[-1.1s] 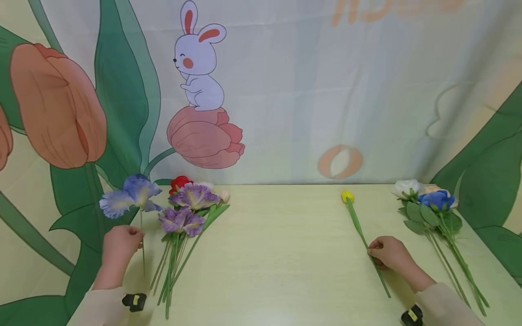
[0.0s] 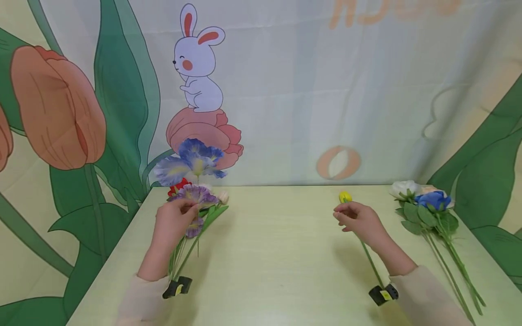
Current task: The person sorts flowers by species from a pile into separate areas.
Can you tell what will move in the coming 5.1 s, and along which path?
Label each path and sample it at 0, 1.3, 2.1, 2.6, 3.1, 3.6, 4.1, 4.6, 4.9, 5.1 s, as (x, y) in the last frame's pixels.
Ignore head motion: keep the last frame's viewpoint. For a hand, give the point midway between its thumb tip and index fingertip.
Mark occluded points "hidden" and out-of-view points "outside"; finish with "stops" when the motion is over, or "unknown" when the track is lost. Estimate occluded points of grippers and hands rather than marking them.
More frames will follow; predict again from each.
blue iris: (197, 177) (262, 183) (262, 184) (260, 194) (262, 202) (264, 214) (267, 220) stops
purple iris: (194, 197) (194, 197) (194, 197) (194, 197) (194, 197) (194, 197) (191, 205) (196, 195) (198, 185) (203, 178)
left hand: (204, 203) (265, 208) (265, 207) (247, 216) (199, 228) (188, 240) (183, 243) (186, 233) (194, 223) (199, 217)
right hand: (328, 209) (270, 220) (266, 227) (265, 235) (267, 239) (271, 247) (273, 250) stops

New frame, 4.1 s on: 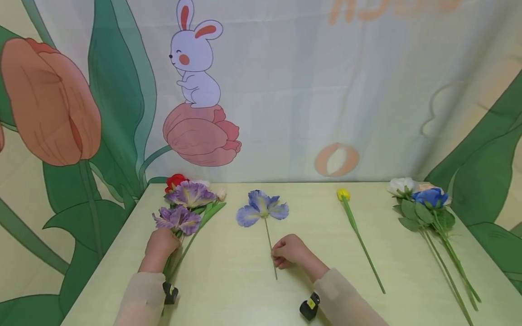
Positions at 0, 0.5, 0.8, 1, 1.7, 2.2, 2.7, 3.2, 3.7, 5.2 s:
purple iris: (188, 202) (193, 193) (195, 182) (200, 175) (213, 162) (237, 160) (252, 165) (258, 166) (260, 179) (260, 194)
purple iris: (177, 225) (177, 225) (177, 225) (177, 225) (177, 225) (177, 225) (177, 225) (177, 225) (177, 225) (167, 230)
left hand: (181, 241) (184, 230) (191, 220) (196, 214) (215, 206) (240, 206) (256, 209) (259, 210) (237, 215) (177, 245)
right hand: (271, 247) (270, 248) (271, 249) (271, 250) (281, 223) (268, 215) (257, 218) (257, 219) (265, 226) (272, 237)

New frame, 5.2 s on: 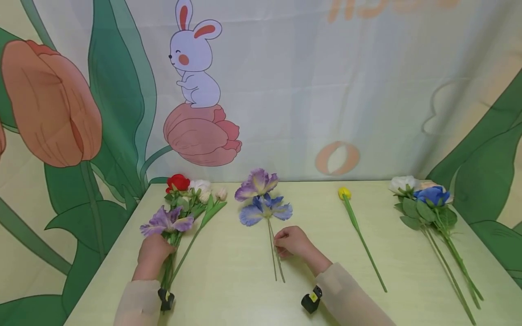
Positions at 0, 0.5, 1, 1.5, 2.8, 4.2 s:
purple iris: (167, 230) (165, 224) (175, 204) (203, 193) (248, 187) (274, 195)
left hand: (178, 245) (176, 240) (188, 219) (212, 209) (257, 204) (213, 214)
right hand: (273, 236) (276, 232) (276, 235) (275, 226) (257, 228) (277, 229)

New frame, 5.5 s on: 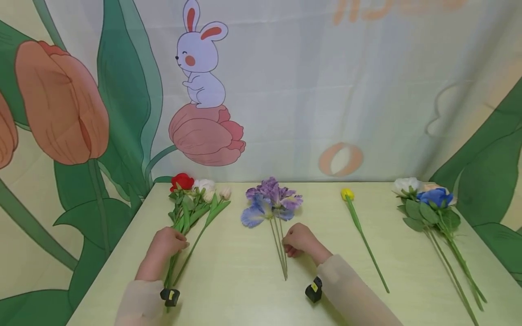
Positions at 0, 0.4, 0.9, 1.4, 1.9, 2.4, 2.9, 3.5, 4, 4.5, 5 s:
pink tulip: (208, 221) (208, 221) (208, 221) (209, 220) (210, 214) (229, 198) (267, 193) (288, 195) (310, 199) (342, 212) (347, 225)
left hand: (193, 236) (196, 240) (193, 243) (198, 243) (197, 240) (226, 230) (259, 229) (281, 232) (249, 230) (187, 235) (183, 242)
right hand: (283, 238) (283, 239) (284, 235) (302, 228) (315, 227) (301, 230) (284, 228) (281, 223) (310, 222) (343, 232) (350, 243)

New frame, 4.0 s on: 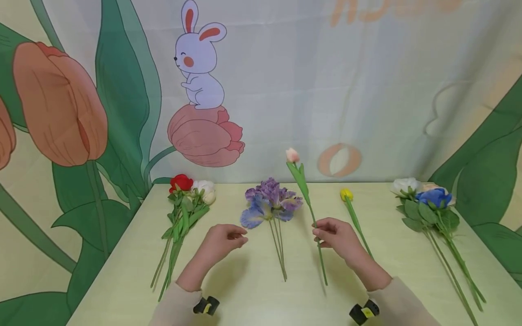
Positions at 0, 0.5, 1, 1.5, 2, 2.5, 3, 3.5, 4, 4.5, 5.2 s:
pink tulip: (308, 201) (341, 214) (347, 226) stops
cream white tulip: (191, 219) (191, 219) (191, 219) (189, 221) (186, 222) (182, 222) (188, 216) (215, 207) (259, 204) (277, 206) (325, 201)
left hand: (248, 231) (186, 236) (182, 243) (179, 241) (181, 240) (181, 237) (190, 232) (219, 223) (259, 224) (275, 226) (241, 230)
right hand: (309, 222) (342, 233) (349, 243) (348, 242) (349, 243) (352, 241) (348, 221) (321, 215) (284, 217) (275, 217) (316, 209)

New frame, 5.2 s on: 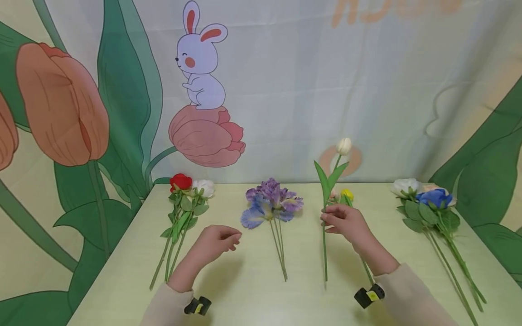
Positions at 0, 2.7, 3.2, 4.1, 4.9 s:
cream white tulip: (325, 201) (326, 231) (330, 227) stops
white rose: (187, 221) hidden (184, 220) (192, 194) (243, 170)
right hand: (317, 210) (328, 234) (336, 229) (325, 215) (281, 207)

